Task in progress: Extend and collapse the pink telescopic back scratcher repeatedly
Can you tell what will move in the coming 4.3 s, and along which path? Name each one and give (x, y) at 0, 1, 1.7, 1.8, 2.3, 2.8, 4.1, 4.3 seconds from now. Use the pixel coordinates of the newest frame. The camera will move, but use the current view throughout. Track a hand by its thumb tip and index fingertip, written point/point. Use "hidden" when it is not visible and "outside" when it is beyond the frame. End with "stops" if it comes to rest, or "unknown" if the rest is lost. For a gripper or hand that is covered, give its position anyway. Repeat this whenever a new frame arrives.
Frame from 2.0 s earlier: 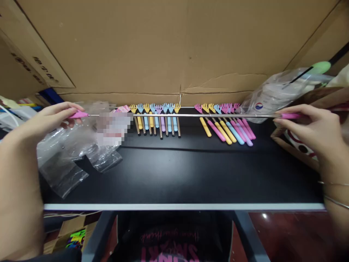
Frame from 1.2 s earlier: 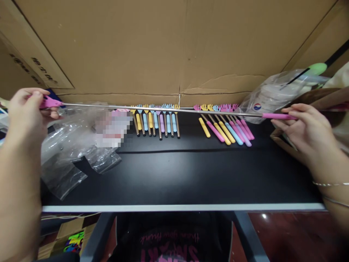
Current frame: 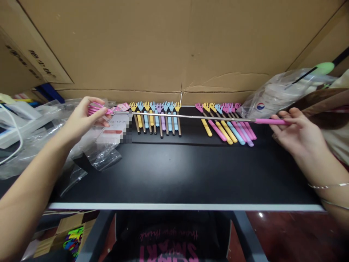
pink telescopic back scratcher: (190, 116) (183, 119) (192, 124) (191, 124) (198, 130) (199, 130) (190, 136) (190, 136)
left hand: (111, 110)/(103, 105) (110, 114)/(106, 114) (131, 127)/(126, 118) (130, 126)/(124, 117) (151, 134)/(149, 129) (154, 133)/(152, 128) (172, 139)/(171, 135) (170, 136)/(173, 137)
right hand: (281, 122)/(292, 111) (273, 116)/(267, 114) (262, 126)/(258, 120) (263, 127)/(260, 123) (251, 129)/(250, 130) (249, 130)/(244, 130) (202, 140)/(196, 135) (199, 137)/(195, 135)

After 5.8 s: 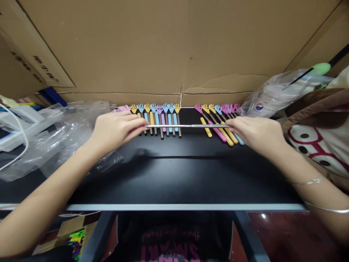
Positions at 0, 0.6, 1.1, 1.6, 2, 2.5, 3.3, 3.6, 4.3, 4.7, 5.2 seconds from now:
pink telescopic back scratcher: (193, 126) (194, 124) (194, 121) (195, 126) (194, 128) (195, 131) (203, 138) (206, 135) (204, 139) (204, 120) (201, 117)
left hand: (146, 127)/(146, 127) (124, 122)/(125, 123) (120, 119)/(119, 117) (122, 126)/(121, 125) (123, 128)/(120, 127) (125, 130)/(122, 129) (156, 141)/(154, 141) (166, 137)/(162, 138) (181, 139)/(174, 139) (140, 122)/(135, 121) (129, 118)/(122, 116)
right hand: (229, 127)/(227, 124) (252, 127)/(252, 122) (260, 127)/(258, 125) (261, 129)/(258, 128) (258, 133)/(259, 131) (256, 136)/(259, 134) (233, 139)/(226, 135) (228, 138)/(221, 136) (208, 140)/(208, 139) (258, 120)/(264, 122) (264, 119)/(270, 121)

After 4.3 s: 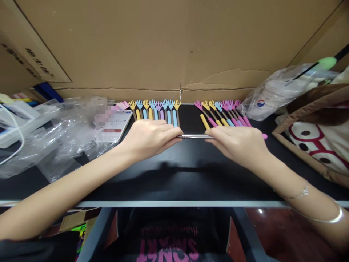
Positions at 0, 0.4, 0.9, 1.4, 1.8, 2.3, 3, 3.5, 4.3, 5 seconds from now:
pink telescopic back scratcher: (203, 136) (204, 116) (201, 113) (196, 114) (191, 115) (195, 117) (199, 121) (198, 123) (200, 124) (198, 133)
left hand: (180, 136)/(173, 136) (137, 118)/(132, 117) (127, 114)/(119, 112) (117, 112)/(108, 113) (114, 111)/(101, 112) (115, 116)/(103, 117) (119, 121)/(109, 121) (118, 122)/(109, 123) (120, 124)/(111, 124) (152, 132)/(141, 136)
right hand: (207, 137)/(208, 136) (259, 117)/(265, 118) (265, 115)/(271, 117) (262, 119)/(267, 119) (258, 123)/(269, 125) (271, 119)/(282, 123) (275, 116)/(282, 119) (270, 119)/(278, 123) (269, 121)/(278, 126) (227, 128)/(234, 130)

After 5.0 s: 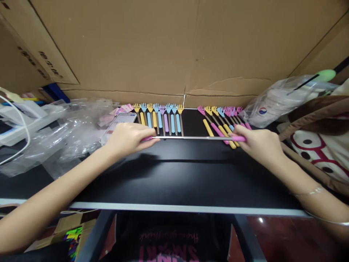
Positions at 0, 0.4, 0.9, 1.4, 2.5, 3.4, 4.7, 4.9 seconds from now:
pink telescopic back scratcher: (202, 138) (204, 139) (208, 143) (205, 145) (210, 127) (206, 132) (200, 131) (201, 133)
left hand: (157, 136)/(145, 139) (163, 137)/(155, 139) (188, 145)/(183, 143) (191, 146)/(186, 146) (139, 124)/(134, 127) (136, 134)/(137, 133) (130, 130)/(123, 129) (145, 133)/(140, 132)
right hand: (230, 135)/(236, 136) (230, 137)/(234, 139) (212, 137)/(219, 139) (205, 139)/(209, 143) (267, 125)/(266, 128) (263, 133)/(267, 134) (260, 130)/(265, 130) (237, 133)/(238, 131)

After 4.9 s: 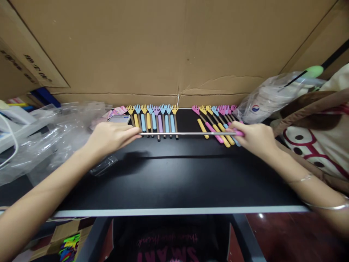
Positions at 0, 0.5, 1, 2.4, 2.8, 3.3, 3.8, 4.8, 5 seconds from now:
pink telescopic back scratcher: (195, 133) (199, 141) (193, 140) (197, 128) (193, 129) (197, 130) (197, 129) (202, 132) (204, 133)
left hand: (138, 135)/(133, 134) (166, 143)/(162, 140) (178, 142)/(174, 138) (112, 125)/(111, 123) (105, 123)/(103, 121) (110, 123)/(107, 122) (110, 125)/(112, 120) (120, 131)/(112, 130) (120, 132)/(113, 133)
right hand: (232, 131)/(232, 130) (214, 136)/(214, 139) (193, 143)/(199, 143) (266, 132)/(273, 132) (269, 131)/(281, 134) (272, 130)/(287, 130) (276, 127)/(287, 127) (278, 127)/(287, 127) (278, 129)/(288, 132)

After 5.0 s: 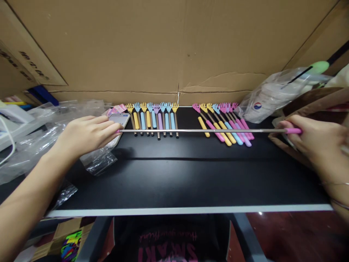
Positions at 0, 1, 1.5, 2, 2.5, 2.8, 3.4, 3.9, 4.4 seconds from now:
pink telescopic back scratcher: (205, 131) (200, 143) (199, 148) (199, 122) (196, 119) (197, 118) (191, 122) stops
left hand: (119, 131)/(112, 131) (167, 147)/(156, 148) (175, 151)/(165, 151) (122, 120)/(114, 121) (106, 118)/(101, 119) (107, 119)/(102, 121) (106, 121)/(104, 118) (107, 123)/(108, 119) (107, 122)/(108, 117)
right hand: (280, 127)/(290, 129) (214, 135)/(217, 137) (200, 144)/(206, 146) (258, 127)/(266, 124) (276, 120)/(279, 121) (276, 120)/(277, 119) (263, 127)/(268, 123) (264, 129)/(267, 128) (271, 130)/(272, 125)

